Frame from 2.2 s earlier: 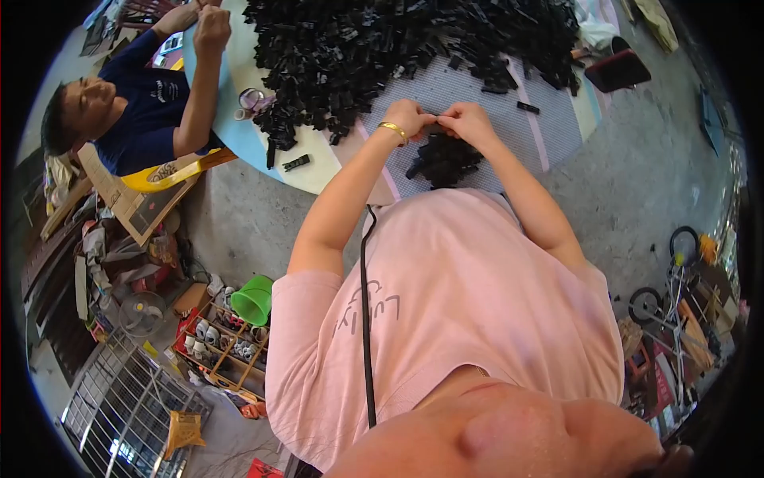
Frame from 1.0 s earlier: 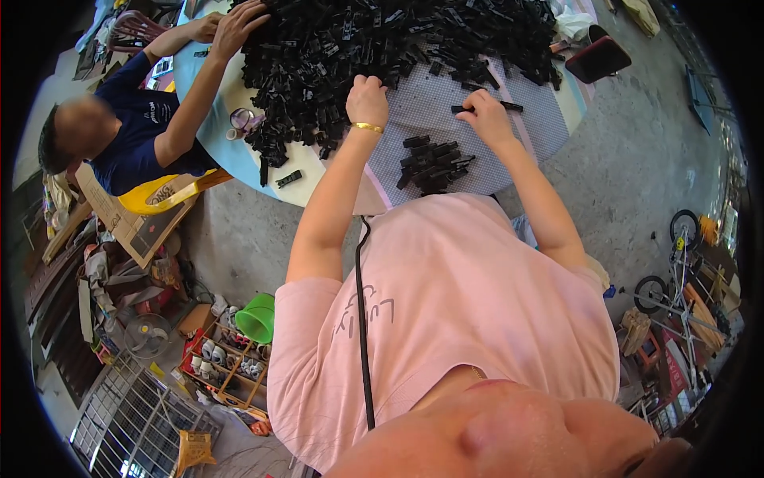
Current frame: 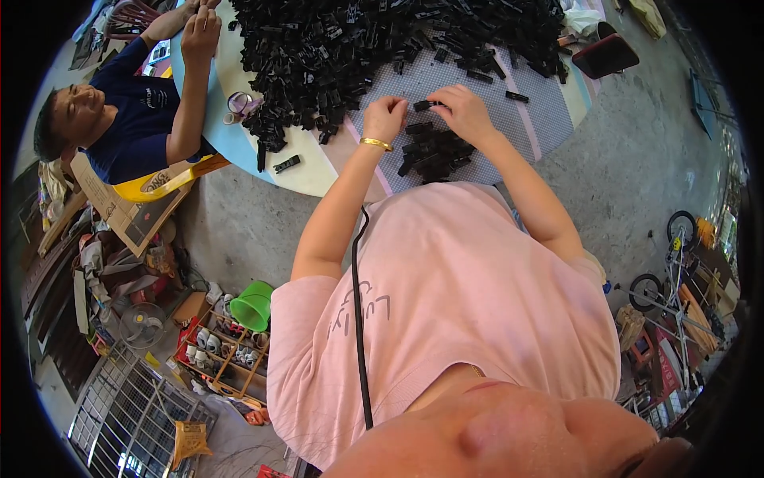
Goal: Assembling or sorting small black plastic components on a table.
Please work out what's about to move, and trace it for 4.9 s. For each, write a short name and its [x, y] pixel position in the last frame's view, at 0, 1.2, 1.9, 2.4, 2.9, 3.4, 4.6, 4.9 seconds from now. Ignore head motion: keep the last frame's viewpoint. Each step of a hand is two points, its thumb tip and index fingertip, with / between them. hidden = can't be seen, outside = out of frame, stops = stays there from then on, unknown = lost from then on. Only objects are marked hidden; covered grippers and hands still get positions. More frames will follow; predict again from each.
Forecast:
long black plastic piece: [480, 76] [479, 75] [452, 94] [421, 97] [422, 97] [424, 116] hidden hidden
short black plastic piece: hidden hidden [415, 82] [414, 98] [417, 98] [417, 118] hidden hidden
long black plastic piece: [517, 97] [517, 97] [517, 97] [517, 97] [517, 97] hidden [424, 101] [424, 103]
left hand: [401, 103]/[403, 103] [410, 118]/[405, 121] [409, 87]/[408, 83] [412, 96]/[410, 105] [414, 94]/[411, 105] [413, 120]/[409, 125] [403, 98]/[400, 97] [417, 102]/[414, 109]
right hand: [434, 109]/[432, 100] [448, 93]/[456, 88] [454, 98]/[452, 91] [422, 98]/[421, 91] [420, 94]/[430, 104] [482, 93]/[488, 84] [430, 101]/[429, 101] [422, 97]/[422, 96]

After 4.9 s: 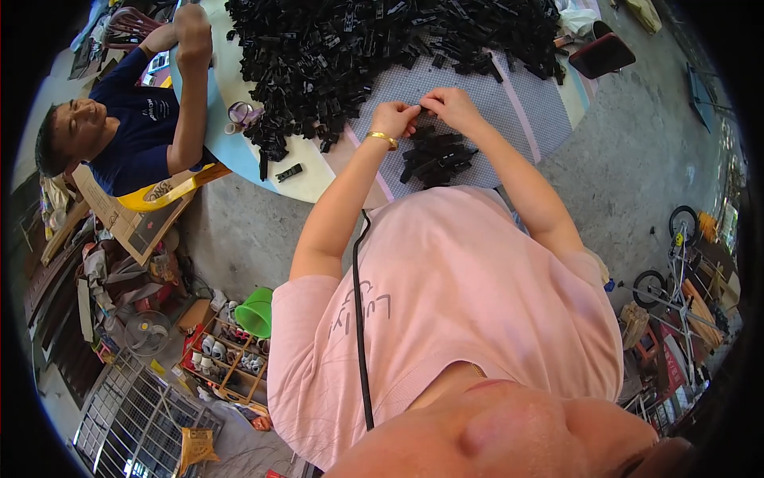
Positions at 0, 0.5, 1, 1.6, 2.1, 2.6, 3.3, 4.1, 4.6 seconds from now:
short black plastic piece: hidden hidden hidden hidden [428, 98] [416, 113] [414, 109] stops
long black plastic piece: hidden hidden hidden hidden [478, 83] [444, 102] [429, 106] stops
left hand: [417, 108]/[414, 115] [419, 112]/[415, 117] [417, 113]/[410, 120] [434, 101]/[420, 91] [428, 103]/[422, 98] [414, 122]/[407, 112] [416, 112]/[407, 112] stops
right hand: [421, 103]/[422, 102] [428, 111]/[433, 109] [426, 114]/[438, 113] [468, 71]/[461, 62] [480, 89]/[480, 78] [440, 106]/[438, 92] [423, 112]/[419, 103] [418, 102]/[426, 112] [424, 104]/[434, 110]

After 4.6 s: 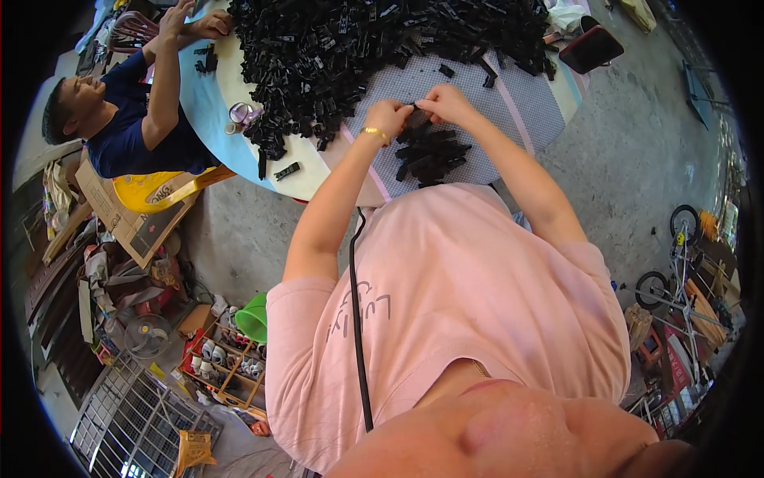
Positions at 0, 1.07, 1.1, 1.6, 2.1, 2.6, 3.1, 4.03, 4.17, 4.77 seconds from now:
short black plastic piece: [412, 105] [467, 137] stops
long black plastic piece: [417, 105] [473, 136] stops
short black plastic piece: [446, 71] [441, 81] [438, 82] [417, 99] [418, 100] [415, 100] [417, 98] stops
long black plastic piece: [487, 68] [478, 66] [480, 68] [443, 96] [426, 91] [420, 98] [421, 97] [426, 96] stops
short black plastic piece: [489, 81] [489, 81] [489, 81] [489, 81] [489, 81] [489, 81] [489, 81] [489, 81] [479, 80] [433, 75]
left hand: [408, 110]/[403, 117] [438, 83]/[433, 76] [435, 87]/[428, 81] [416, 105]/[407, 99] [391, 98]/[392, 94] [412, 101]/[410, 108] stops
right hand: [416, 103]/[427, 109] [477, 71]/[483, 65] [477, 72]/[483, 66] [442, 104]/[447, 97] [427, 97]/[423, 90] [421, 99]/[424, 95] [418, 95]/[429, 103] [439, 87]/[444, 85] [476, 75]/[482, 66] [432, 73]/[431, 71]

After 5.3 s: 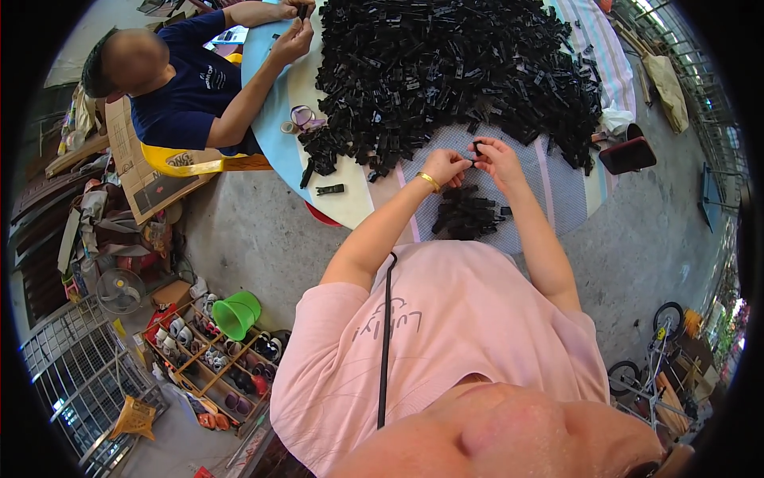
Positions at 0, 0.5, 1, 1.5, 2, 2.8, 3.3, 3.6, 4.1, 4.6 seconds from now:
short black plastic piece: [476, 148] [488, 151] [476, 164] [475, 163] [476, 171] [467, 173] stops
long black plastic piece: hidden hidden hidden [522, 142] [522, 141] [485, 166] [480, 174] stops
left hand: [467, 163]/[462, 168] [460, 169]/[455, 175] [445, 184]/[435, 178] [476, 171]/[472, 162] [472, 171]/[480, 160] [463, 179]/[462, 168] [460, 167]/[454, 166] [462, 172]/[453, 172] stops
right hand: [479, 145]/[473, 140] [486, 155]/[490, 141] [488, 165]/[486, 146] [519, 147]/[524, 140] [525, 149]/[526, 133] [487, 173]/[494, 170] [476, 178]/[477, 167] [473, 178]/[474, 168] [471, 171]/[474, 179] [483, 165]/[485, 173]

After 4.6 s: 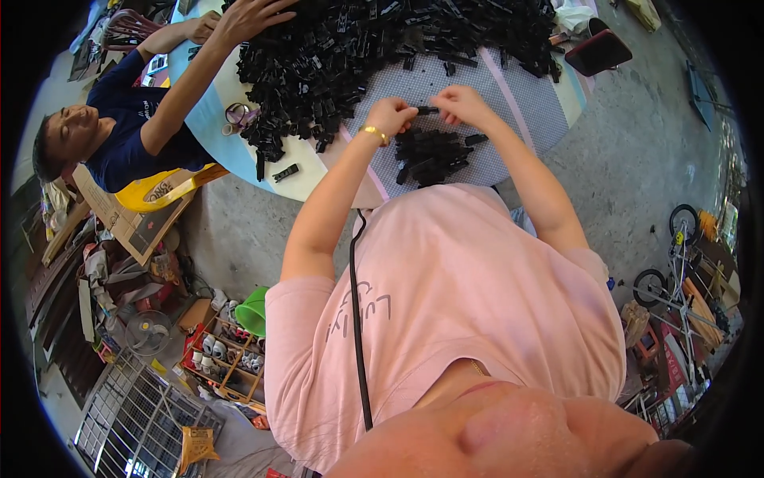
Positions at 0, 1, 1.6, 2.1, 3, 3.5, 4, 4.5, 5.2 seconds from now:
short black plastic piece: [408, 62] [408, 62] [408, 62] [408, 62] [408, 60] [414, 95] [418, 97] [419, 99] [422, 105]
short black plastic piece: [450, 68] [428, 102] [422, 103] [424, 105] hidden hidden hidden hidden hidden
long black plastic piece: [463, 61] [450, 94] [428, 103] [429, 105] hidden hidden hidden hidden hidden
long black plastic piece: hidden hidden hidden hidden [463, 52] [451, 77] [443, 88] [451, 91] [429, 103]
left hand: [415, 113]/[409, 118] [425, 107]/[427, 87] [420, 106]/[416, 112] [421, 106]/[417, 113] [418, 72]/[400, 69] [418, 102]/[406, 100] stops
right hand: [434, 98]/[441, 105] [449, 98]/[449, 90] [430, 105]/[428, 100] [426, 101]/[437, 107] [456, 56]/[458, 45] [456, 81]/[461, 78] [443, 94]/[439, 80] [458, 87]/[457, 91] [428, 100]/[426, 99]

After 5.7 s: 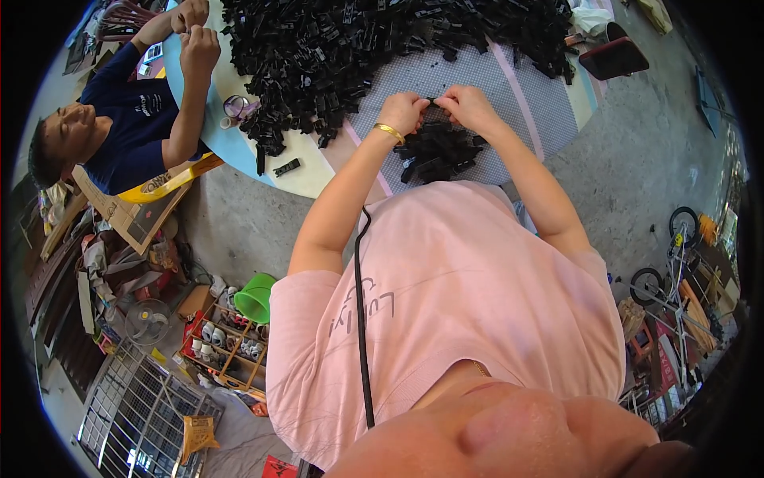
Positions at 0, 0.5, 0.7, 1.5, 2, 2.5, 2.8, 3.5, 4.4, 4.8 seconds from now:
long black plastic piece: hidden hidden hidden hidden hidden [479, 33] [464, 69] [445, 99] stops
left hand: [426, 103]/[423, 113] [426, 100]/[421, 113] [424, 99]/[416, 113] [431, 114]/[430, 101] [428, 110]/[426, 99] [440, 106]/[435, 93] [432, 92]/[428, 86] [429, 95]/[429, 99] [438, 97]/[425, 103] [439, 97]/[428, 107]
right hand: [436, 101]/[441, 104] [433, 99]/[441, 105] [432, 97]/[446, 103] [450, 87]/[452, 91] [450, 75]/[452, 73] [471, 33]/[476, 25] [470, 65]/[457, 56] [450, 95]/[449, 96] stops

